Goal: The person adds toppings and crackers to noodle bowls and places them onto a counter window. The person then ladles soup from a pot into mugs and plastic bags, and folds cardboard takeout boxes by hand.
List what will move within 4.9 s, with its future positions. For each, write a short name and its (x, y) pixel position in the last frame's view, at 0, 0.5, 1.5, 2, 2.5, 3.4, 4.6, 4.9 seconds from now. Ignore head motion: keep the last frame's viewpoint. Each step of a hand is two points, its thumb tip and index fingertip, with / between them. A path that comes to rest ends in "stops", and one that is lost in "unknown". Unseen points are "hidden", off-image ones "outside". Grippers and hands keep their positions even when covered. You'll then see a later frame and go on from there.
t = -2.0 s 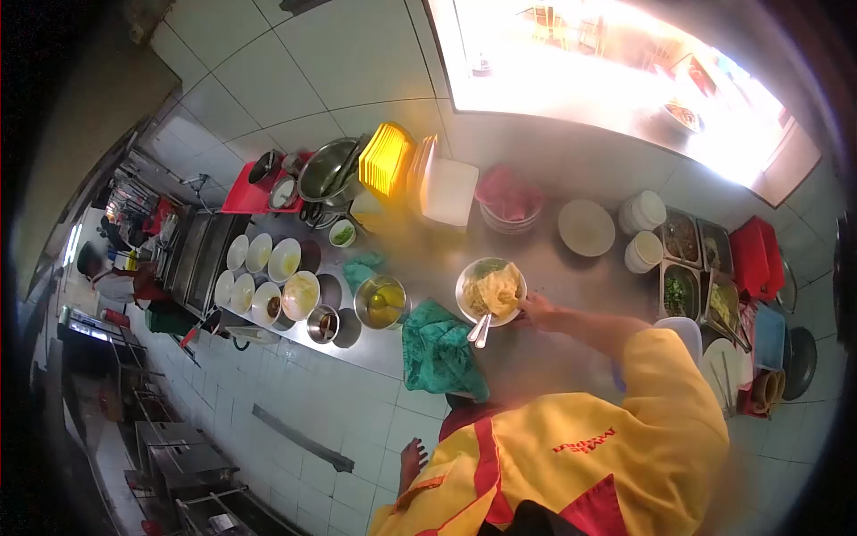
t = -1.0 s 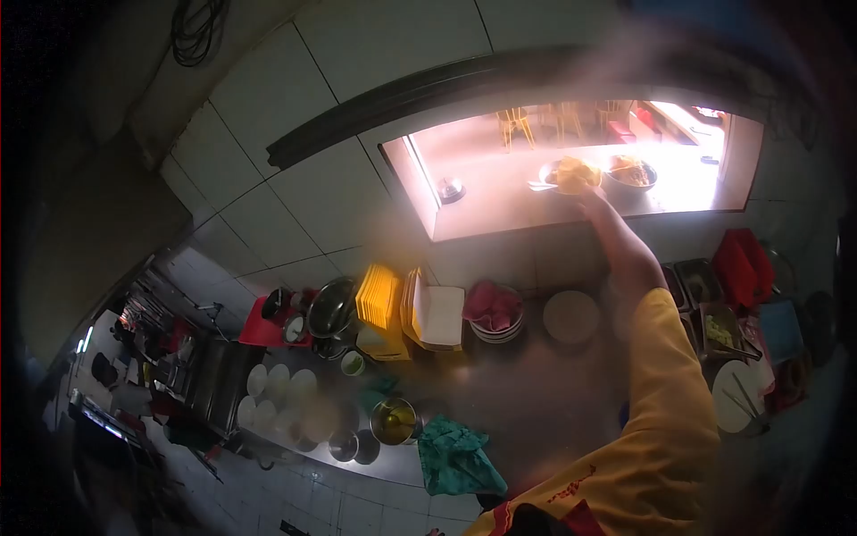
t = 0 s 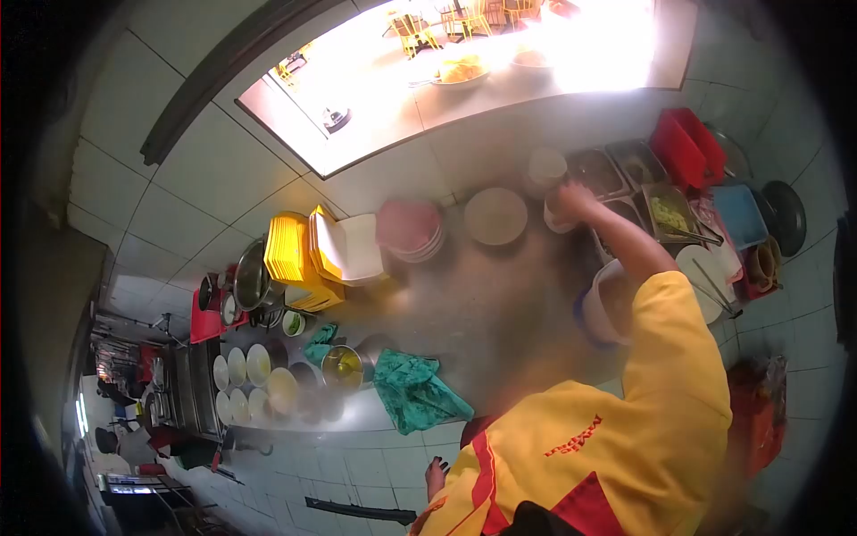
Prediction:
small white soup bowl: (558, 214) (559, 211) (632, 74) (637, 63) stops
small white soup bowl: hidden hidden (581, 204) (581, 204) (568, 208) (592, 110) (626, 69) (626, 69)
orange plastic mug: (769, 259) (769, 259) (769, 259) (769, 259) (769, 259) (769, 259) (768, 255) (773, 241)
left hand: (437, 458)/(441, 459) (437, 460)/(442, 459) (564, 469)/(560, 469) (581, 469)/(572, 469) (579, 474)/(577, 474) (574, 473)/(576, 470) (609, 434)/(599, 432) (633, 428)/(623, 427)
right hand: (559, 224)/(566, 191) (571, 219)/(566, 183) (627, 83)/(634, 58) (588, 217)/(584, 213) (577, 217)/(574, 216) (613, 115)/(609, 116) (781, 258)/(773, 266) (791, 241)/(787, 247)

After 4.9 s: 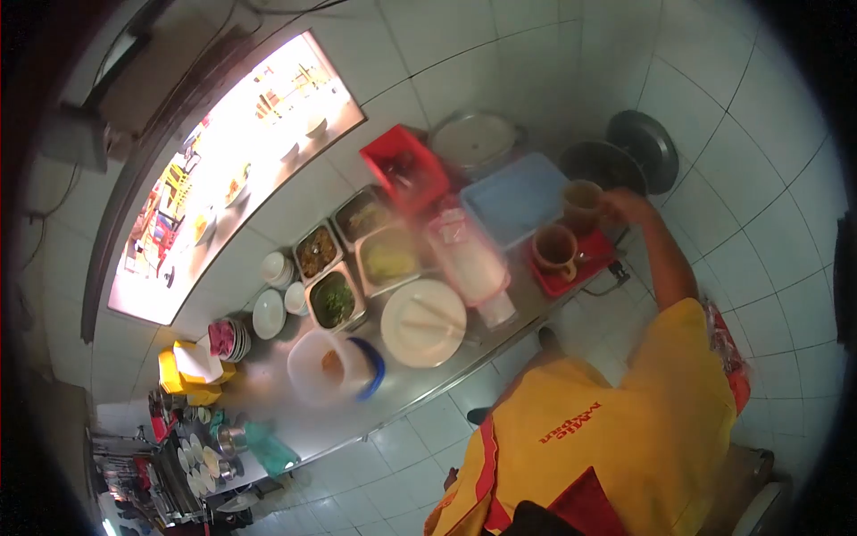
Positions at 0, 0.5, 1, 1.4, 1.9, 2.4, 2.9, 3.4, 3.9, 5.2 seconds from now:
orange plastic mug: (581, 204) hidden hidden hidden (599, 170) (550, 91) (316, 133) (311, 129) (308, 127) (288, 142)
left hand: (458, 456)/(455, 454) (501, 384)/(499, 385) (535, 419)/(533, 430) (538, 418)/(542, 426) (533, 393)/(540, 404) (502, 394)/(499, 392) (437, 428)/(445, 429) (445, 436)/(452, 436) (420, 430)/(429, 430) (424, 429)/(432, 429)
right hand: (602, 193)/(601, 204) (608, 175)/(604, 162) (587, 183)/(590, 182) (580, 183)/(583, 189) (612, 166)/(614, 175) (577, 97)/(574, 105) (340, 95)/(347, 103) (311, 95)/(326, 95) (312, 94)/(327, 92) (288, 108)/(303, 105)

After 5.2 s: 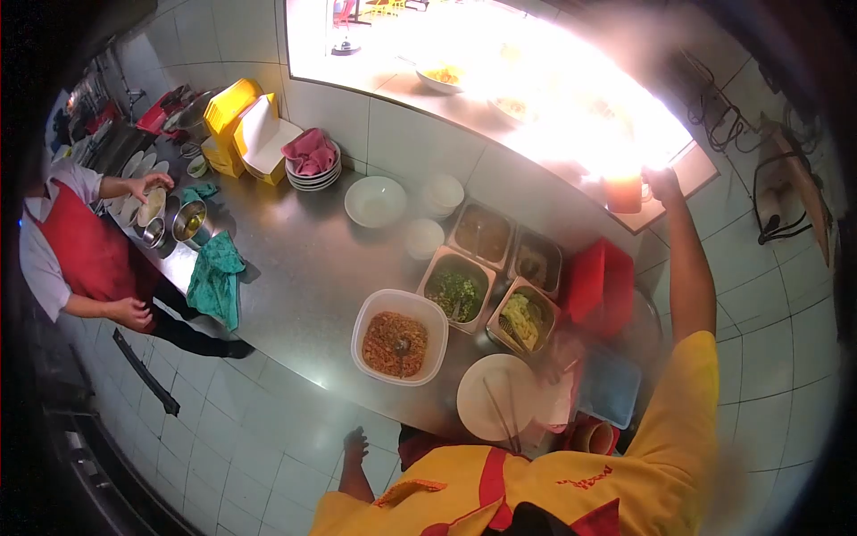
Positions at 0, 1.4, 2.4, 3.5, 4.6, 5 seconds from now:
orange plastic mug: (623, 188) (619, 177) (661, 405) (619, 454) outside hidden
left hand: (361, 427)/(362, 431) (361, 430)/(363, 433) (385, 439)/(383, 440) (336, 507)/(336, 508) (227, 424)/(236, 425) (206, 334)/(215, 335)
right hand: (639, 162)/(642, 175) (619, 145)/(630, 139) (687, 419)/(680, 417) (626, 460)/(630, 458) (214, 478)/(182, 428) outside

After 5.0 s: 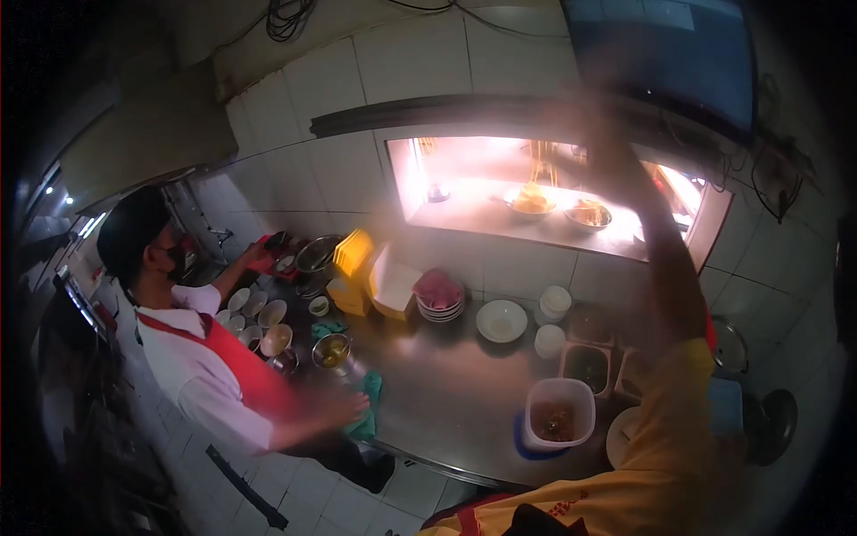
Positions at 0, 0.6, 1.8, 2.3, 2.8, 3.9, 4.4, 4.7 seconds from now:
left hand: (364, 447)/(369, 449) (350, 382)/(356, 386) (376, 483)/(378, 489) (379, 434)/(383, 441) (368, 475)/(375, 479) (380, 515)/(386, 516) (377, 412)/(402, 409) (370, 433)/(397, 429)
right hand: (549, 158)/(549, 111) (492, 92)/(484, 70) (396, 310)/(379, 277) (420, 347)/(401, 314) (430, 345)/(407, 308) (382, 275)/(375, 266) (382, 245)/(378, 242) (420, 235)/(417, 232)

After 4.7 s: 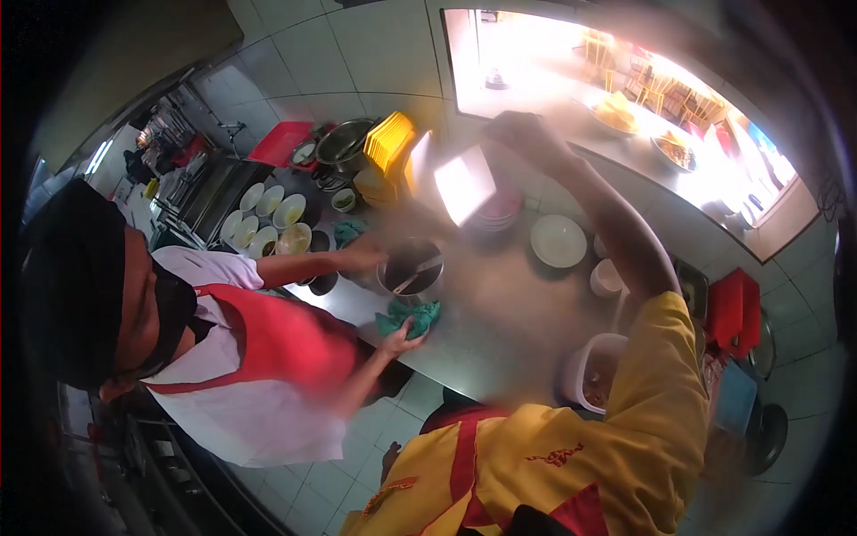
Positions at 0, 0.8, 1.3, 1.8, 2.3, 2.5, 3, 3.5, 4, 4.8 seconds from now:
yellow and white cardboard takeout box: (462, 184) (509, 344) stops
strip of red and white sauce packets: hidden (709, 373) (709, 373) (709, 373) (709, 373) (709, 373) (708, 395) (705, 421) (699, 452) (697, 470)
left hand: (399, 359)/(430, 356) (395, 486)/(396, 482) (424, 529)/(423, 521) outside/(459, 534) (541, 503)/(537, 496) (568, 506)/(561, 501) (566, 520)/(557, 512) (623, 510)/(618, 499) (723, 475)/(720, 458) (713, 491)/(711, 482)
right hand: (496, 137)/(490, 132) (560, 456)/(523, 440) outside outside (768, 456)/(773, 433) (745, 409)/(745, 392) (717, 358)/(720, 354) (745, 392)/(746, 388) (744, 462)/(743, 458) (737, 479)/(730, 482)

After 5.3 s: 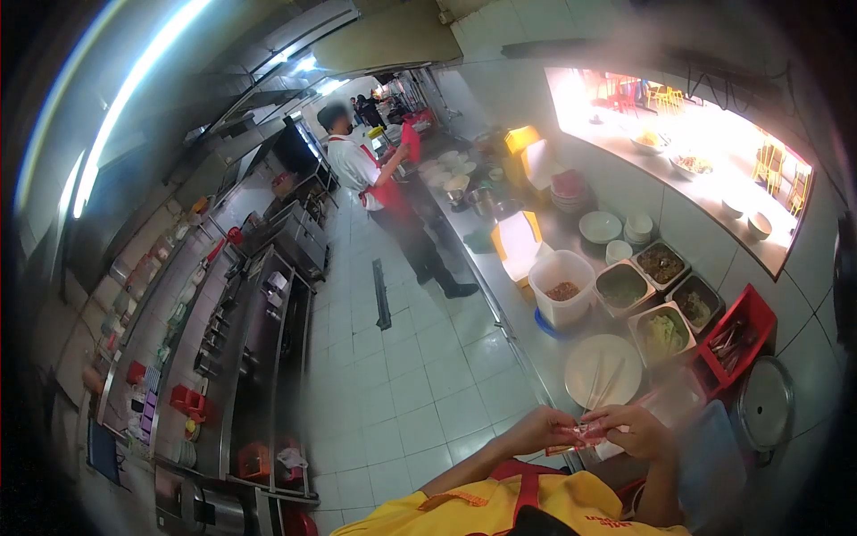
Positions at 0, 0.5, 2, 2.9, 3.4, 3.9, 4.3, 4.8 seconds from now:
strip of red and white sauce packets: (580, 433) (582, 431) (580, 431) (583, 407) (594, 427) (623, 424) (651, 398) hidden
left hand: (575, 440)/(575, 433) (572, 434)/(573, 430) (569, 447)/(574, 431) (568, 426)/(572, 414) (578, 434)/(588, 422) (588, 436)/(598, 427) (600, 431)/(605, 428) (603, 429)/(612, 416)
right hand: (601, 436)/(591, 429) (597, 437)/(593, 423) (592, 425)/(586, 417) (673, 390)/(674, 379) (606, 430)/(603, 418) (655, 408)/(657, 408) (676, 400)/(677, 399) (662, 402)/(663, 388)

